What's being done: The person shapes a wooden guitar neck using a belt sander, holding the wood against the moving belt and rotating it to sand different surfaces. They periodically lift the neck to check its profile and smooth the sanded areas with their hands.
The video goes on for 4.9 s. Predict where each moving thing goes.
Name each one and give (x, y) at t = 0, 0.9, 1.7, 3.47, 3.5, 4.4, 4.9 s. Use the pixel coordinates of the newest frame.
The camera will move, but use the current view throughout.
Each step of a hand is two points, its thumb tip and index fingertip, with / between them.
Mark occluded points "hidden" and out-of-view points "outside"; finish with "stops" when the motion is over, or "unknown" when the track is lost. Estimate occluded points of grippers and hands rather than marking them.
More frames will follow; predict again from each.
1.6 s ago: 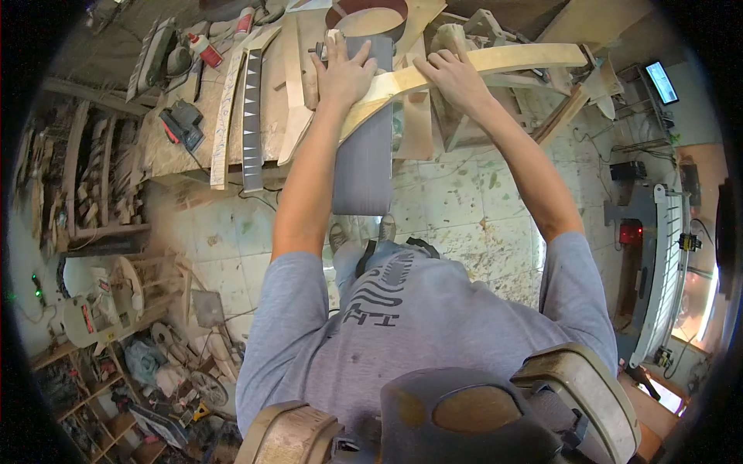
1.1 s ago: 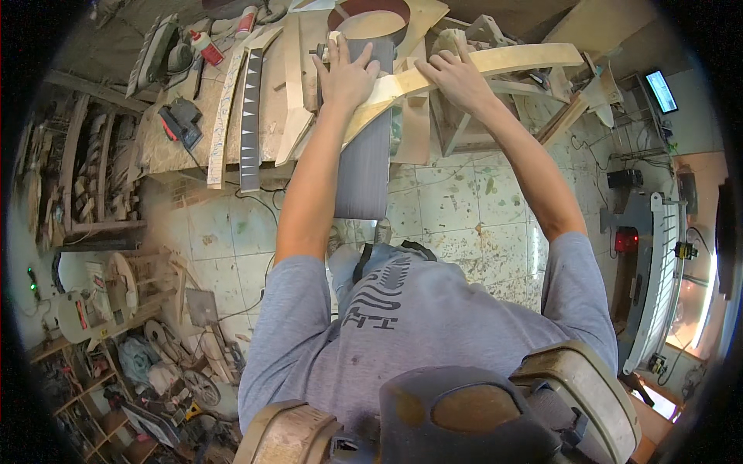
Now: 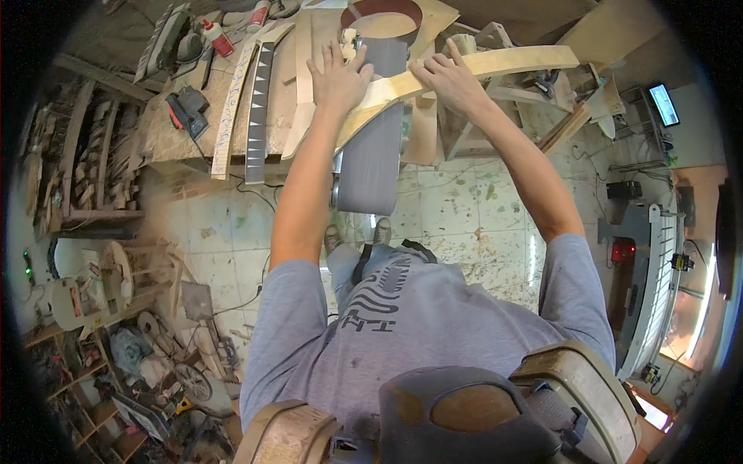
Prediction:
pale wooden guitar neck: (443, 72) (510, 108) (494, 216) (486, 269) (484, 272) (496, 302) (529, 323)
right hand: (432, 77)/(415, 65) (516, 117)/(510, 85) (492, 225)/(489, 192) (550, 257)/(515, 237) (557, 255)/(522, 235) (550, 250)/(544, 242) (556, 255)/(547, 249)

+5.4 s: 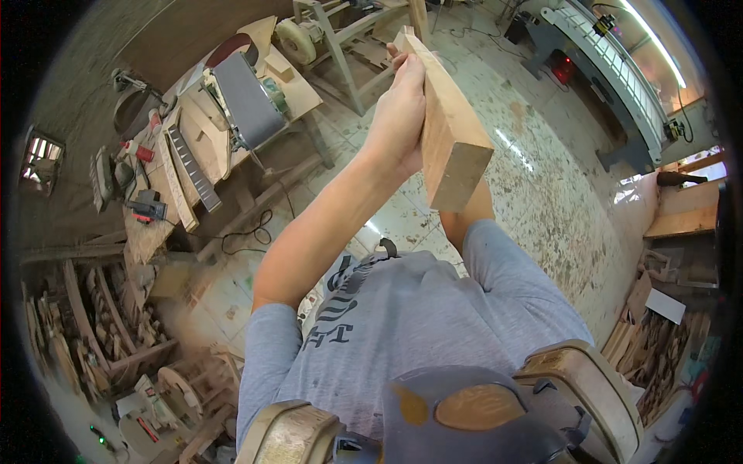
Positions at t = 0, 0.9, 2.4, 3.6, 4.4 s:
pale wooden guitar neck: (439, 93) (335, 81) (303, 45) (273, 46) (264, 47)
left hand: (413, 48)/(446, 66) (343, 172)/(345, 150) (261, 64)/(251, 53) (239, 75)/(227, 68) (233, 79)/(219, 73)
right hand: (430, 52)/(407, 53) (331, 29)/(318, 35) (292, 58)/(260, 67) (270, 56)/(252, 55) (262, 56)/(245, 58)

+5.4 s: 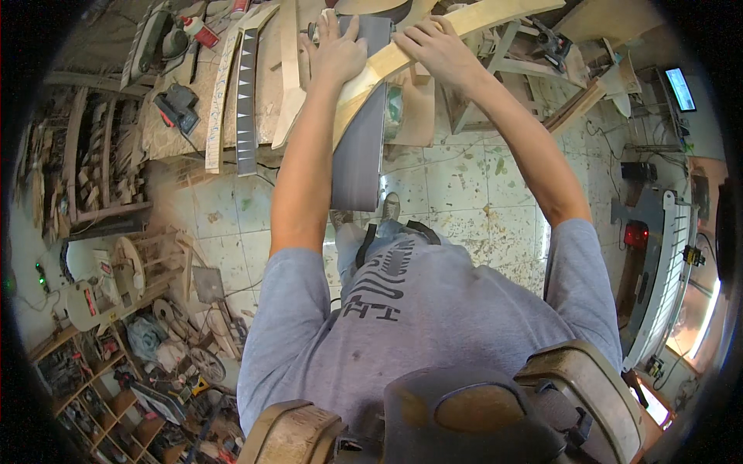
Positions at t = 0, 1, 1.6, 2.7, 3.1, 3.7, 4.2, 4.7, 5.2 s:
pale wooden guitar neck: (430, 37) (427, 36) (434, 35) (430, 36) (425, 39) (445, 40) (478, 55) (522, 129) (507, 221)
left hand: (360, 38)/(352, 13) (359, 42)/(351, 18) (364, 38)/(358, 14) (362, 40)/(356, 17) (358, 42)/(353, 19) (376, 40)/(371, 16) (414, 26)/(405, 6) outside (406, 50)/(433, 48)
right hand: (420, 50)/(397, 34) (416, 57)/(402, 40) (429, 49)/(402, 34) (419, 50)/(402, 35) (417, 54)/(398, 37) (432, 57)/(414, 37) (468, 65)/(448, 38) (533, 129)/(516, 101) (519, 229)/(511, 183)

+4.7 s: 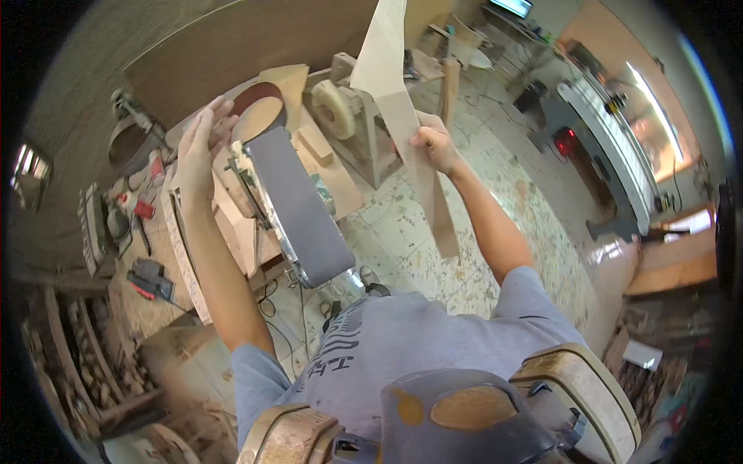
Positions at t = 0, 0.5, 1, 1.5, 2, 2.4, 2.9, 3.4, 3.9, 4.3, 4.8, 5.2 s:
pale wooden guitar neck: (410, 142) (443, 203) (454, 228) (454, 221) (415, 208) (405, 207) (378, 186) (374, 188) (371, 188) (384, 185) (393, 183) (401, 183)
left hand: (206, 112)/(222, 100) (310, 141)/(324, 130) (456, 205)/(467, 167) (392, 168)/(393, 165) (391, 166)/(380, 157) (292, 135)/(311, 137) (308, 139)/(317, 131) (293, 140)/(309, 140) (290, 140)/(300, 131) (300, 152)/(307, 143) (325, 166)/(331, 157) (324, 167)/(330, 158)
right hand: (416, 136)/(394, 127) (453, 200)/(427, 179) (463, 223)/(442, 207) (454, 208)/(433, 192) (407, 192)/(395, 183) (390, 194)/(385, 189) (363, 172)/(361, 183) (359, 160)/(354, 179) (368, 148)/(354, 182) (384, 137)/(359, 167) (397, 131)/(369, 157) (408, 124)/(377, 146)

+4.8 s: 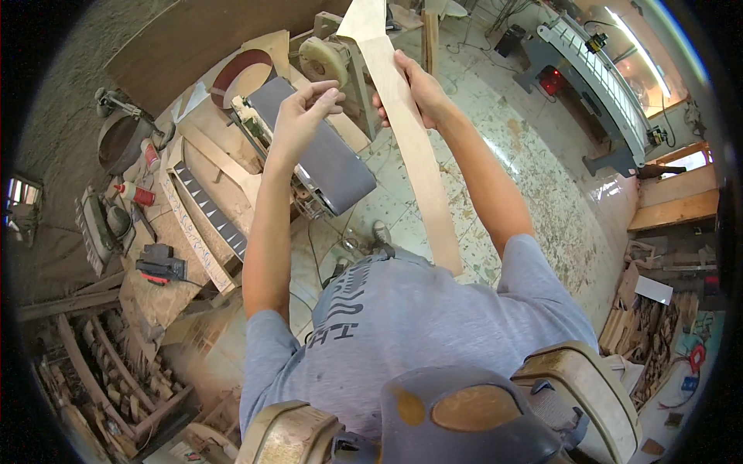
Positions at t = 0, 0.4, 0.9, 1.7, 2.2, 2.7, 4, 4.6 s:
pale wooden guitar neck: (399, 102) (406, 101) (420, 84) (387, 88) (366, 86) (345, 77) (318, 77) (321, 75)
left hand: (334, 90)/(335, 86) (333, 91)/(335, 87) (316, 92)/(322, 87) (255, 75)/(267, 74) (292, 86)/(289, 88) (292, 93)/(274, 90) (272, 102)/(249, 99) (278, 98)/(254, 93)
right hand: (396, 54)/(373, 82) (405, 47)/(378, 71) (421, 29)/(398, 48) (374, 88)/(364, 69) (365, 92)/(328, 96) (338, 98)/(312, 106) (320, 93)/(298, 91) (323, 89)/(303, 86)

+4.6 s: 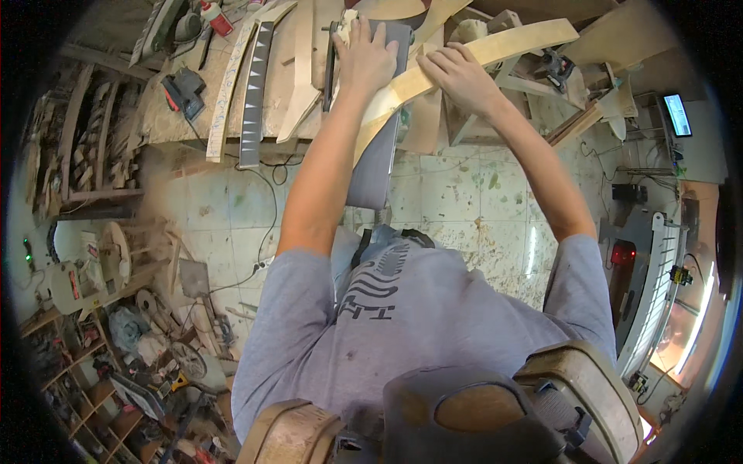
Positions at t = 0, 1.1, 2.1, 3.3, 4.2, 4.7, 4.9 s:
pale wooden guitar neck: (450, 61) (436, 58) (458, 52) (454, 45) (447, 41) (439, 43) (450, 45)
left hand: (393, 43)/(378, 20) (375, 42)/(360, 20) (403, 35)/(391, 16) (395, 32)/(382, 10) (389, 28)/(375, 8) (378, 30)/(363, 10) (387, 31)/(374, 10)
right hand: (439, 75)/(423, 56) (427, 76)/(407, 54) (447, 61)/(431, 42) (440, 60)/(423, 41) (437, 56)/(415, 37) (427, 59)/(407, 40) (434, 61)/(417, 43)

